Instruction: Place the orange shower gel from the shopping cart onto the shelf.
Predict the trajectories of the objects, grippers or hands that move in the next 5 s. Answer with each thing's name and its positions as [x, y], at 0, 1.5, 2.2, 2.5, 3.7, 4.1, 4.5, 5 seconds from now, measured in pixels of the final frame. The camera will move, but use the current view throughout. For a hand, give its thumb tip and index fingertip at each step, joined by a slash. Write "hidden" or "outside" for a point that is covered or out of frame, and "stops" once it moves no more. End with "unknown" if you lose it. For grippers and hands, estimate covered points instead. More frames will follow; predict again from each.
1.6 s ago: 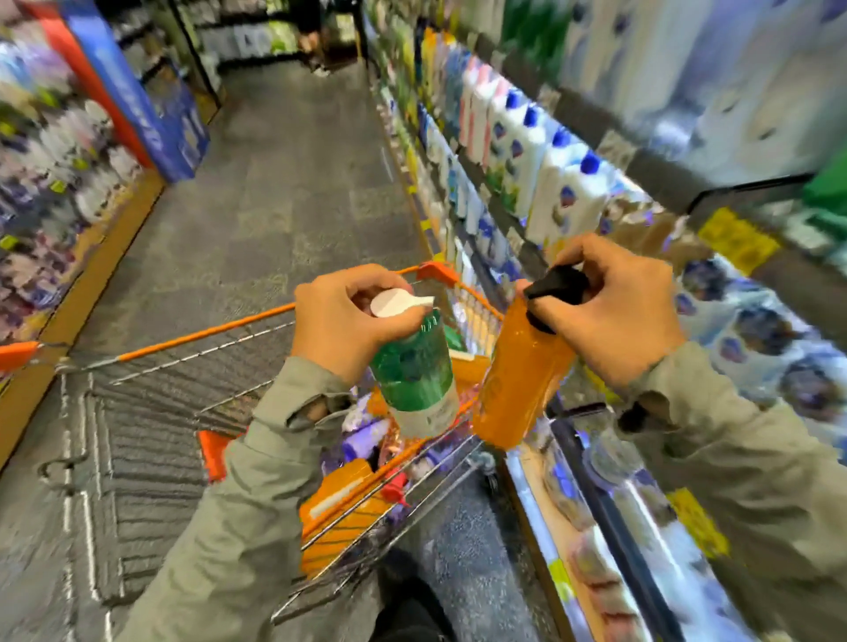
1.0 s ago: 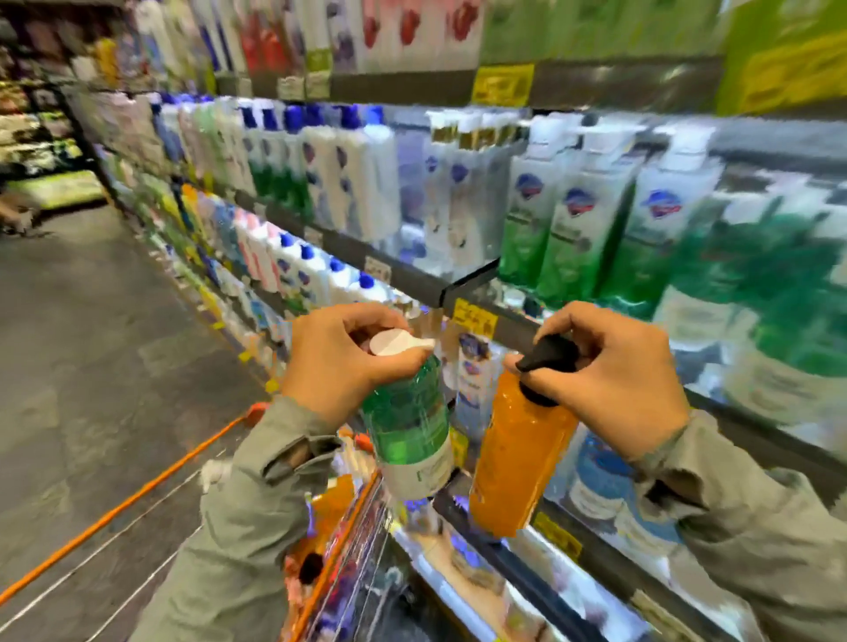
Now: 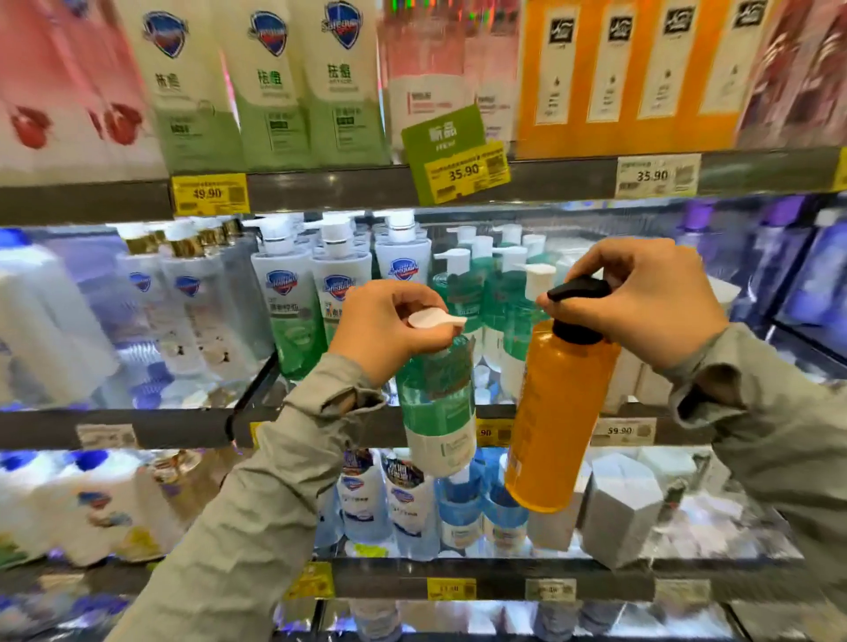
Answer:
green pump bottle with white pump: [437, 400] [474, 323] [484, 336] [484, 336] hidden hidden hidden hidden
orange shower gel bottle with black pump: [560, 404] [529, 330] [570, 334] [653, 337] hidden hidden hidden hidden
left hand: [454, 328]/[446, 312] [486, 285]/[489, 262] [490, 304]/[490, 284] [558, 314]/[554, 295] unknown
right hand: [538, 297]/[567, 288] [503, 243]/[526, 233] [555, 236]/[576, 226] [632, 206]/[663, 199] unknown

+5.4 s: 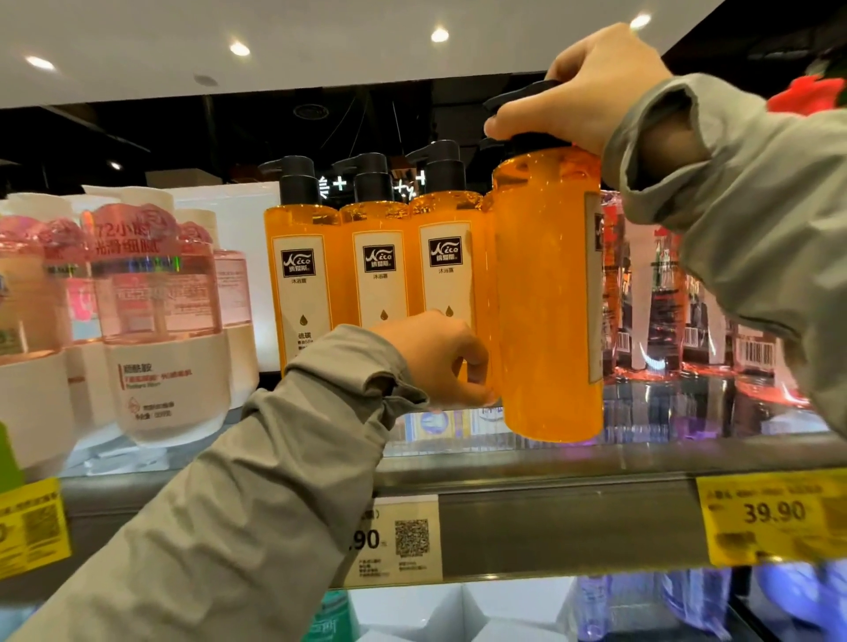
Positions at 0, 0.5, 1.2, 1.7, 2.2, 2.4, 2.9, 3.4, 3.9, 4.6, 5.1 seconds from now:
orange shower gel bottle with black pump: [549, 285] [549, 287] [554, 288] [555, 287] [583, 287] [582, 286] [579, 283] [584, 280] [565, 282] [539, 305] hidden
left hand: [502, 386]/[481, 382] [503, 387]/[483, 384] [501, 388]/[481, 383] [507, 386]/[488, 383] [513, 388]/[497, 387] [513, 390]/[494, 389] [500, 387]/[481, 387] [494, 395]/[479, 395] [487, 399]/[470, 394] [129, 582]/[114, 550] unknown
right hand: [481, 111]/[527, 113] [491, 113]/[531, 119] [501, 127]/[542, 111] [477, 111]/[515, 121] [529, 102]/[587, 119] [537, 91]/[575, 125] [551, 78]/[572, 128] [543, 312]/[582, 251] [525, 314]/[582, 258] [112, 589]/[165, 499] unknown

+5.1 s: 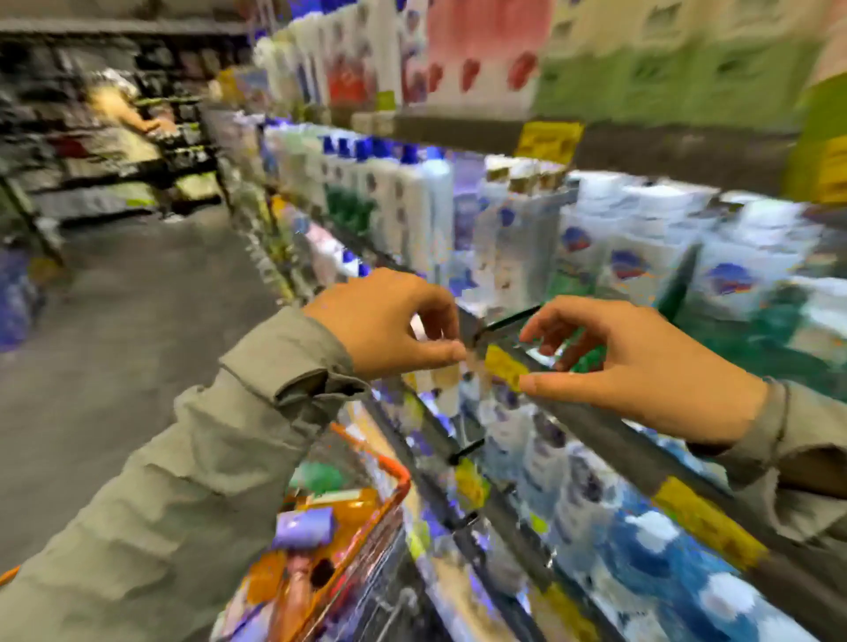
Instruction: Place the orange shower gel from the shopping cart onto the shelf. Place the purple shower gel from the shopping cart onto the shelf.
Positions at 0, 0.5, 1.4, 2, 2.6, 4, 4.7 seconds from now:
purple floral shower gel bottle: hidden [171, 640] [171, 640] outside [185, 638] [157, 499] [449, 547]
purple floral shower gel bottle: [304, 528] [304, 528] [304, 528] [269, 564] [287, 559] [296, 459] [590, 543]
left hand: [469, 355]/[455, 345] [166, 478]/[158, 472] [172, 594]/[163, 585] [191, 634]/[170, 608] [206, 637]/[168, 624] [182, 503]/[159, 445] [511, 586]/[448, 450]
right hand: [515, 384]/[517, 347] [239, 490]/[242, 457] [217, 552]/[219, 535] [225, 557]/[220, 527] [227, 553]/[234, 536] [211, 433]/[221, 404] [596, 567]/[602, 511]

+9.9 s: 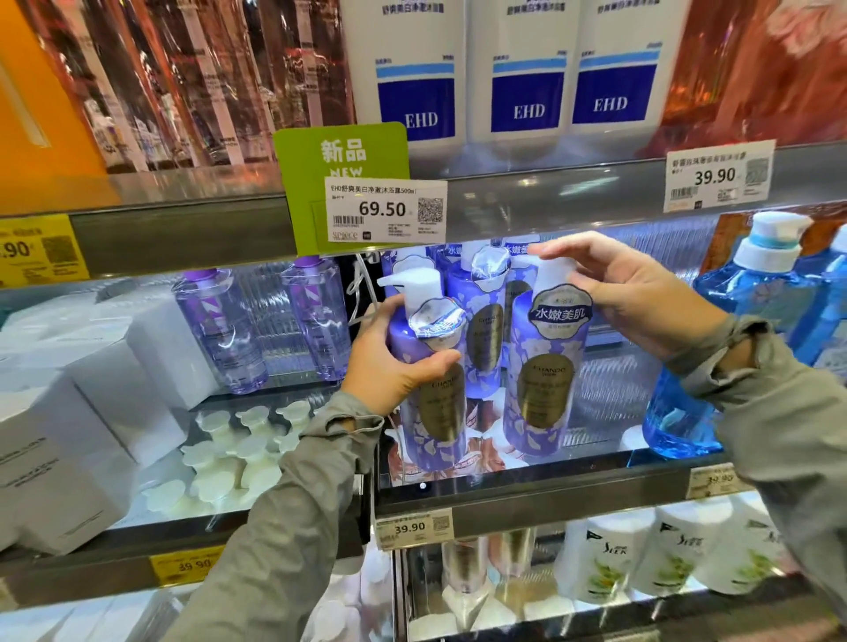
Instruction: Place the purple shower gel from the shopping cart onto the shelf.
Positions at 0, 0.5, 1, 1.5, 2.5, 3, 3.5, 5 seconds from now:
purple floral shower gel bottle: [429, 377] [428, 371] [440, 371] [443, 367] [443, 367] [420, 363] [415, 359] hidden
purple floral shower gel bottle: [544, 367] [533, 365] [538, 358] [536, 327] [532, 317] [532, 319] [532, 319] hidden
left hand: [461, 360]/[422, 301] [456, 407]/[411, 358] [459, 401]/[424, 353] [461, 398]/[430, 348] [487, 411]/[423, 355] [455, 400]/[406, 368] [447, 398]/[402, 370] outside
right hand: [561, 283]/[538, 257] [553, 358]/[556, 303] [519, 396]/[553, 337] [521, 351]/[552, 305] [506, 403]/[537, 358] [473, 448]/[486, 403] [460, 444]/[470, 393] outside

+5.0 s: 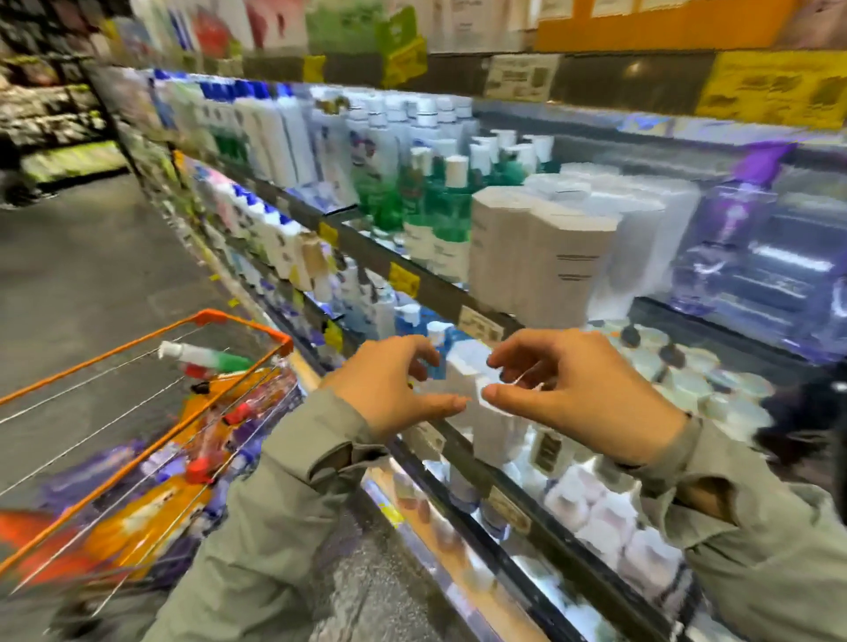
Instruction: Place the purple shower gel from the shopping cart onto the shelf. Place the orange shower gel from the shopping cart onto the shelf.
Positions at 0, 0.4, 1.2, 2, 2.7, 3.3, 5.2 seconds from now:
orange shower gel bottle with black pump: hidden [240, 381] [240, 381] [240, 381] [240, 381] [249, 379] [220, 366]
left hand: [470, 401]/[446, 361] [273, 392]/[261, 365] [216, 329]/[195, 323] [182, 376]/[166, 378] [184, 413]/[171, 416] [207, 414]/[179, 414] unknown
right hand: [479, 390]/[485, 369] [275, 373]/[286, 353] [231, 303]/[233, 295] [210, 348]/[208, 346] [199, 390]/[195, 380] [193, 385]/[194, 389] [198, 345]/[204, 336]

